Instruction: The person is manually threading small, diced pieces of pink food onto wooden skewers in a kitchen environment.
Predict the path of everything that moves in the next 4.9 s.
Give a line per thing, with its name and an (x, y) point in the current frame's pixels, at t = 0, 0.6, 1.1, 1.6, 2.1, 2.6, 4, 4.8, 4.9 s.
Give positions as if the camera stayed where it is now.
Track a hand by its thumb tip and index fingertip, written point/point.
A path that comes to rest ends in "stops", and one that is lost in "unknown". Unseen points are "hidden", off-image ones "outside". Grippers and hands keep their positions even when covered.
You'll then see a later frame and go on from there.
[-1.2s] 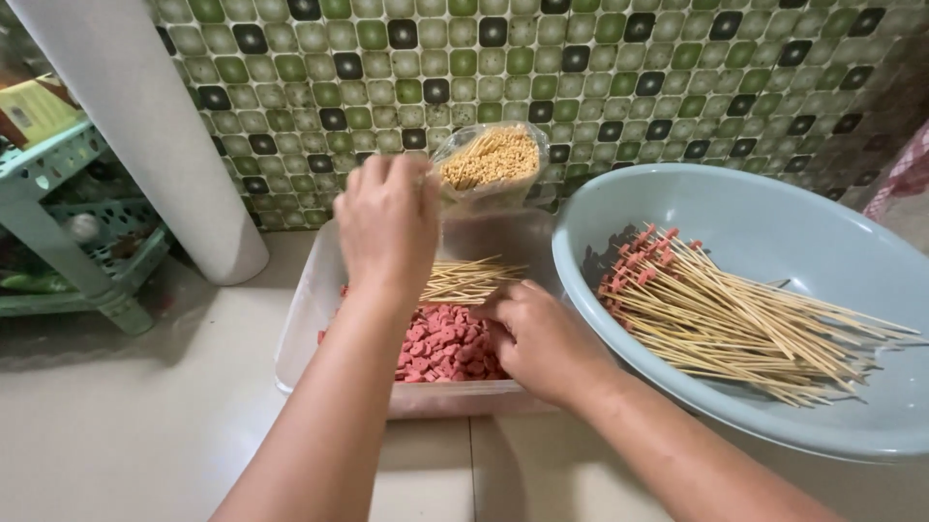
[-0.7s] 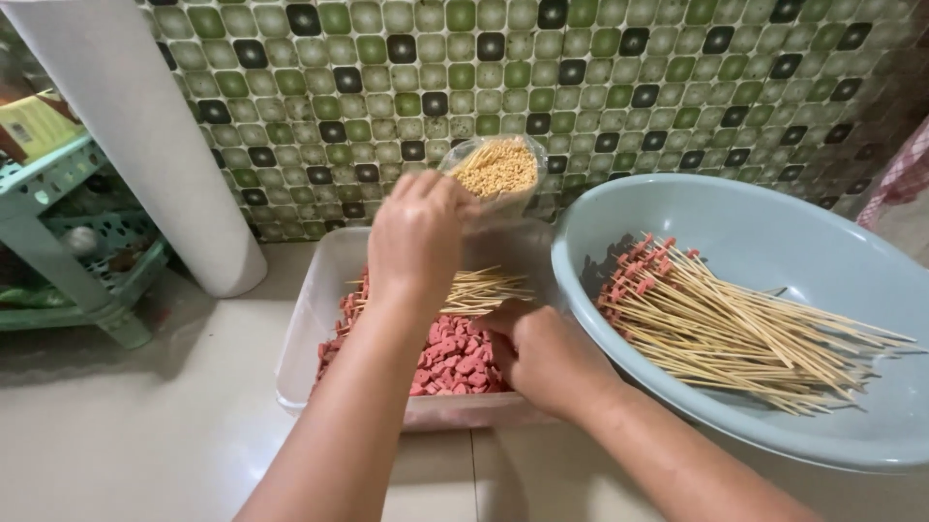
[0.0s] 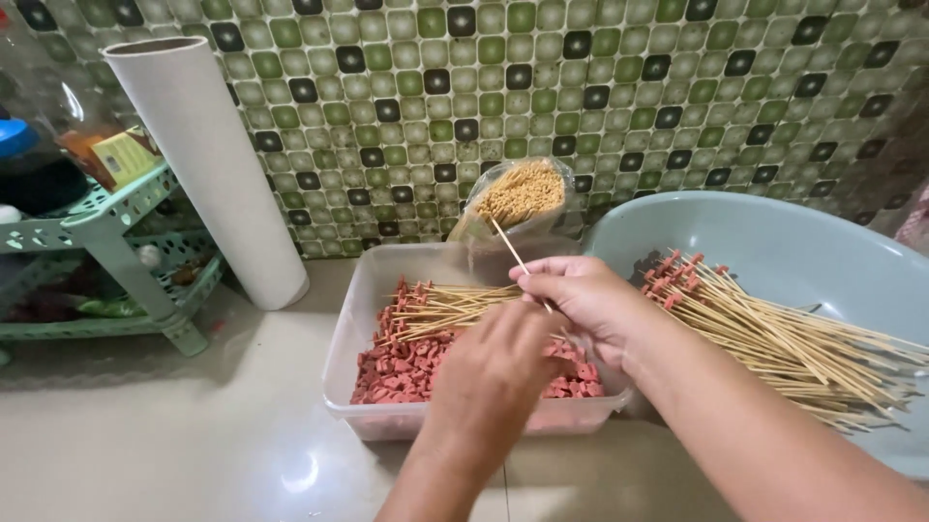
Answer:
wooden skewer: (530, 276) (500, 276) (463, 326) (464, 329) (465, 321) (458, 322) (464, 321) (469, 326) (470, 326)
left hand: (559, 354)/(552, 326) (469, 379)/(458, 379) (455, 377)/(459, 381) (452, 372)/(455, 378) (406, 306)/(417, 333) (392, 310)/(408, 317) (413, 311)/(412, 313) (420, 302)/(420, 307) (422, 303)/(424, 307)
right hand: (517, 289)/(509, 275) (528, 313)/(513, 315) (521, 339)/(507, 342) (522, 343)/(507, 345) (520, 342)/(497, 330) (521, 345)/(497, 323) (523, 342)/(501, 336) (512, 346)/(513, 351) (515, 342)/(514, 351)

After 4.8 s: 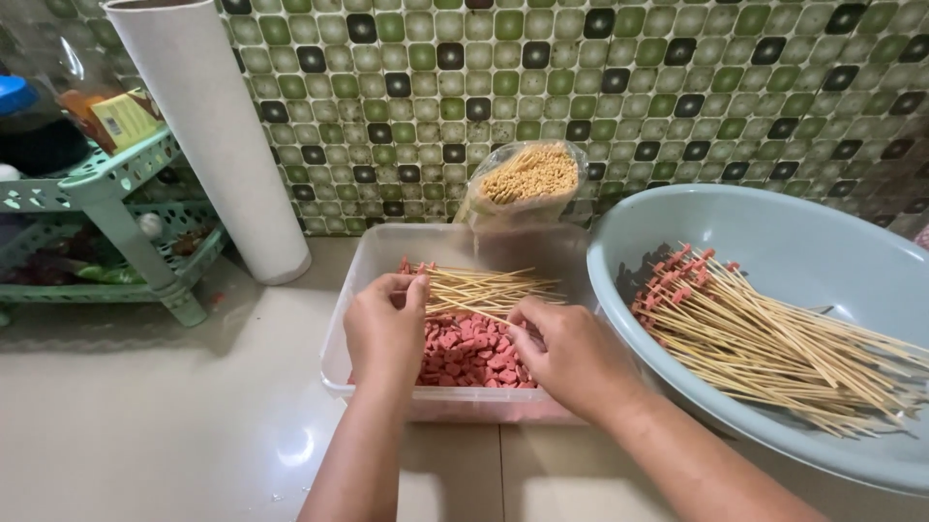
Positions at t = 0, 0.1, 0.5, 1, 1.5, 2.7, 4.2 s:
wooden skewer: hidden hidden hidden hidden hidden (521, 248) (521, 273)
left hand: (423, 283)/(423, 288) (425, 283)/(426, 288) (419, 282)/(419, 286) (455, 316)/(473, 329) (456, 226)/(441, 211) (513, 252)/(512, 256) (438, 347)/(440, 348)
right hand: (514, 331)/(515, 337) (518, 327)/(516, 337) (519, 327)/(515, 339) (516, 332)/(509, 332) (520, 327)/(515, 324) (538, 308)/(518, 298) (526, 328)/(532, 350)

